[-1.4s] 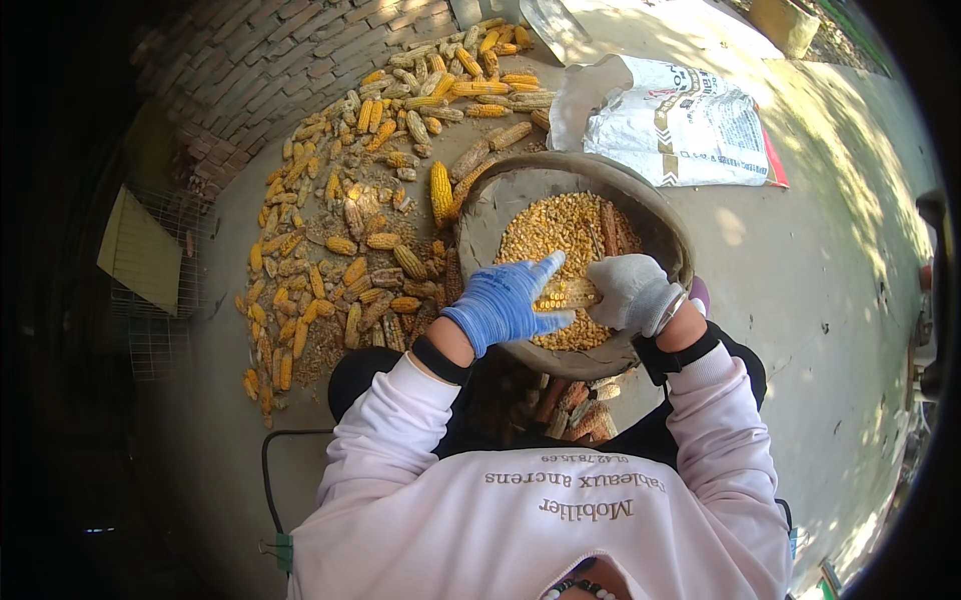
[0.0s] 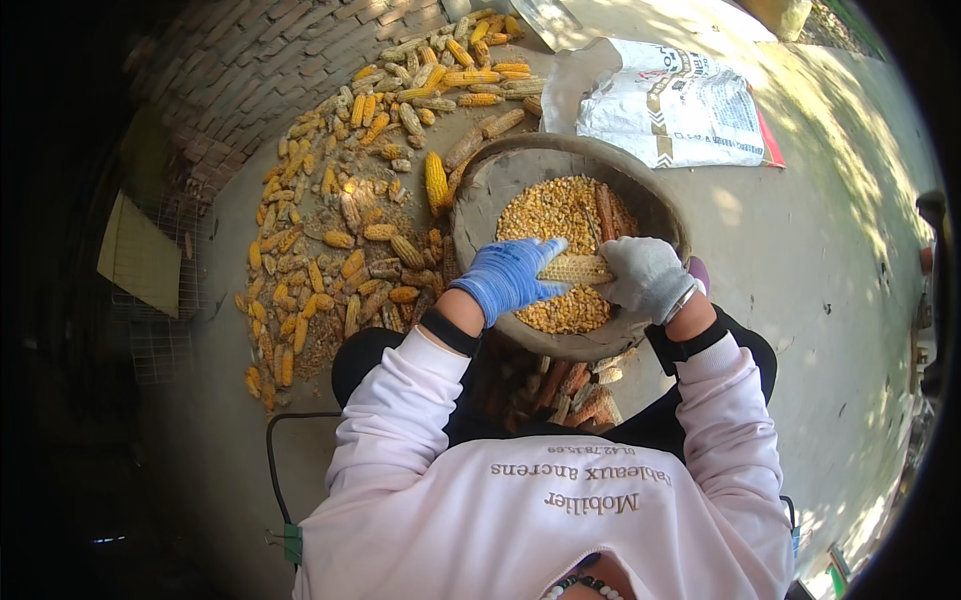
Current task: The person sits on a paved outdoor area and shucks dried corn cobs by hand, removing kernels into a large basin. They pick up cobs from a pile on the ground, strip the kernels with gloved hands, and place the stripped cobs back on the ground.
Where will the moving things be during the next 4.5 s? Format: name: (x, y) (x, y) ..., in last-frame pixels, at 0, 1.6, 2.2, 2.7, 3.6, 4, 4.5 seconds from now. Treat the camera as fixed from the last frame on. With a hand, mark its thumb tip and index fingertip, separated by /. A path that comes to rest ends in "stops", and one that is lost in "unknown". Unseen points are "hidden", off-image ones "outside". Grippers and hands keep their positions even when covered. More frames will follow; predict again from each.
large yellow corn cob: (435, 181) (435, 181) (436, 175) (420, 210) (569, 196) (542, 235) (585, 280)
pale corn cob: (574, 270) (427, 283) hidden hidden hidden hidden hidden
left hand: (565, 287)/(550, 247) (423, 289)/(414, 293) (451, 193)/(429, 193) (416, 211)/(434, 217) (550, 190)/(565, 186) (551, 218)/(554, 228) (597, 264)/(594, 275)
right hand: (609, 285)/(612, 263) (576, 285)/(575, 273) (583, 285)/(576, 268) (570, 284)/(562, 260) (569, 288)/(573, 263) (634, 359)/(631, 338) (617, 288)/(623, 287)

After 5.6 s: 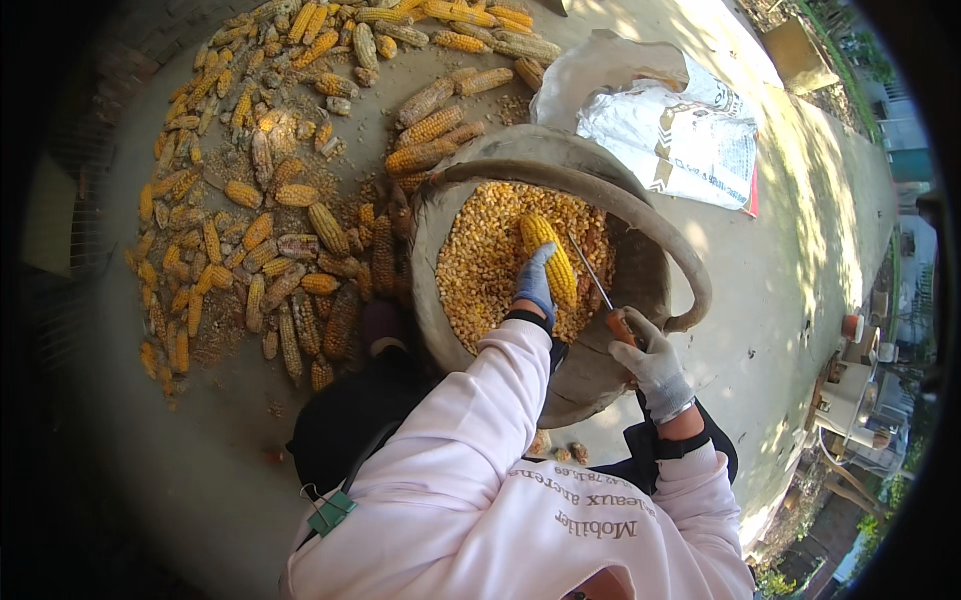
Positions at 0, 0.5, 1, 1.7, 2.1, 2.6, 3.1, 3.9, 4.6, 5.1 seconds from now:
large yellow corn cob: (550, 259) (543, 256) (544, 252) (544, 249) (545, 245) (548, 240) (545, 244) (545, 235) (540, 239) (535, 240)
screwdriver with reddish handle: (605, 298) (607, 352) (609, 354) (607, 348) (605, 343) (596, 331) (596, 329) (582, 307) (576, 289) (584, 265)
left hand: (548, 243)/(562, 252) (516, 247)/(560, 256) (532, 239)/(561, 253) (541, 236)/(559, 249) (539, 230)/(557, 241) (542, 227)/(561, 241) (540, 229)/(563, 243) (543, 225)/(562, 238) (532, 228)/(558, 242) (525, 231)/(546, 240)
right hand: (613, 348)/(625, 315) (630, 412)/(639, 364) (640, 402)/(637, 362) (631, 397)/(631, 353) (626, 394)/(624, 354) (602, 377)/(612, 333) (614, 380)/(621, 339) (592, 348)/(601, 314) (578, 310)/(586, 289) (607, 305)/(595, 273)

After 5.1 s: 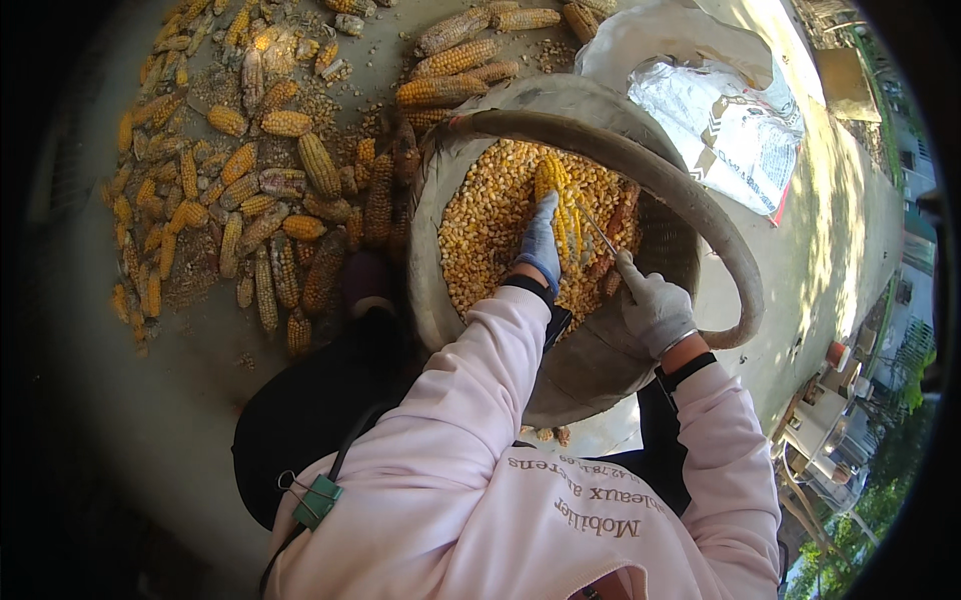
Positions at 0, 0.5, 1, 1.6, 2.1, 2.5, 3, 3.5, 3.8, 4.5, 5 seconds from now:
screwdriver with reddish handle: (614, 252) (587, 244) (572, 215) (630, 286) (631, 351) (636, 345) (644, 351) (633, 344) (633, 332) (622, 318) (624, 298)
left hand: (547, 195)/(566, 206) (549, 192)/(564, 200) (547, 195)/(570, 204) (545, 192)/(564, 205) (558, 191)/(568, 199) (559, 196)/(577, 206) (570, 196)/(581, 201) (582, 195)/(582, 205) (579, 195)/(580, 206) (560, 194)/(580, 210) (546, 187)/(576, 205)
right hand: (627, 296)/(619, 258) (589, 275)/(596, 243) (579, 242)/(580, 213) (641, 332)/(652, 300) (637, 405)/(653, 358) (644, 395)/(654, 349) (661, 396)/(662, 349) (638, 391)/(647, 349) (640, 382)/(649, 340) (628, 361)/(639, 316) (640, 341)/(641, 301)

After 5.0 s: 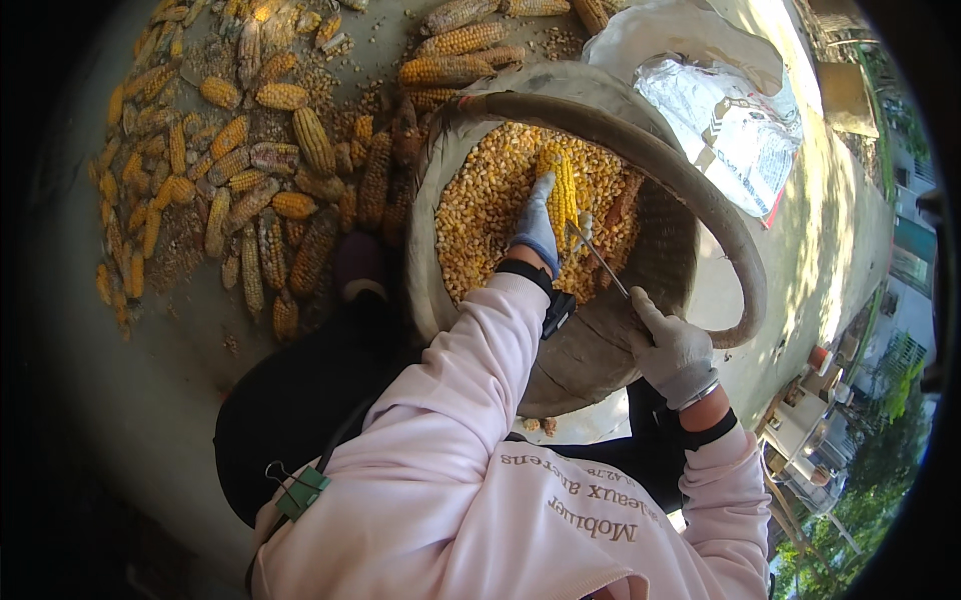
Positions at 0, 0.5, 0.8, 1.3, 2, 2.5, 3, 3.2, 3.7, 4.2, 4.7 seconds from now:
screwdriver with reddish handle: (622, 289) (590, 282) (599, 288) (598, 257) (613, 242) (586, 239) (565, 206) (590, 257) (594, 249) (577, 214) (594, 231)
left hand: (547, 174)/(574, 194) (545, 179)/(573, 199) (548, 180)/(574, 192) (566, 180)/(580, 198) (541, 176)/(569, 205) (551, 186)/(565, 211) (554, 206)/(572, 214) (558, 197)/(566, 211) (578, 196)/(566, 211) (560, 188)/(564, 200) (576, 203)/(565, 228)
right hand: (636, 333)/(639, 294) (586, 310)/(596, 282) (601, 321)/(612, 290) (594, 281)/(607, 261) (623, 277)/(624, 243) (589, 261)/(600, 233) (565, 228)/(570, 215) (591, 287)/(605, 257) (597, 263)/(609, 245) (577, 227)/(578, 221) (595, 249)/(601, 231)

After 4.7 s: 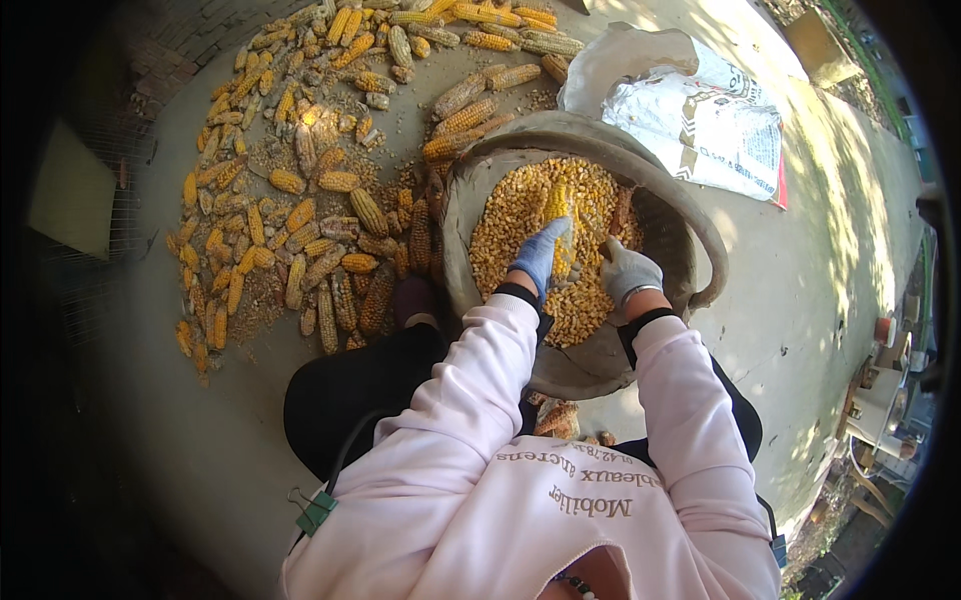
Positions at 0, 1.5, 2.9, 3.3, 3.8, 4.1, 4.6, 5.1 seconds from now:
large yellow corn cob: (560, 229) (563, 267) (585, 263) (575, 259) (564, 288) (572, 291) (570, 296) (587, 261)
left hand: (572, 219)/(575, 246) (574, 292)/(573, 306) (580, 323)/(570, 241) (563, 316)/(556, 237) (545, 345)/(552, 269) (532, 336)/(550, 264) (557, 351)/(559, 284) (578, 323)/(555, 241)
right hand: (604, 258)/(609, 244) (630, 192)/(613, 191) (647, 204)/(620, 209) (623, 207)/(614, 195) (603, 217)/(594, 218) (591, 225)/(594, 238) (612, 208)/(599, 224) (615, 209)/(611, 190)

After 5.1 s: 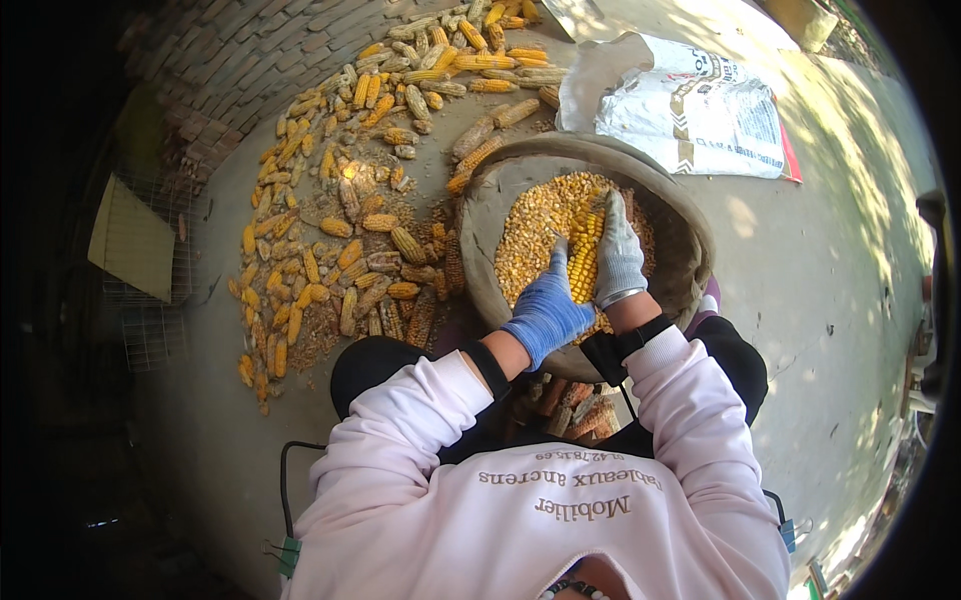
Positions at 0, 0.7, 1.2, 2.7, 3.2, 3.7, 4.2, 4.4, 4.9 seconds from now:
large yellow corn cob: (587, 252) (593, 249) (590, 263) (579, 253) (582, 259) (581, 256) (580, 261) (571, 244) (566, 237)
left hand: (586, 309)/(557, 240) (592, 312)/(557, 237) (572, 212)/(560, 200) (598, 192)/(587, 192) (602, 197)/(598, 197) (596, 191)/(588, 192) (586, 194)/(589, 197) (537, 166)/(547, 170) (525, 163)/(538, 170)
right hand: (600, 201)/(601, 188) (612, 207)/(590, 201) (612, 197)/(578, 208) (587, 218)/(589, 194) (600, 201)/(572, 213) (577, 222)/(575, 215) (579, 209)/(562, 213) (598, 208)/(573, 218) (613, 203)/(593, 215)

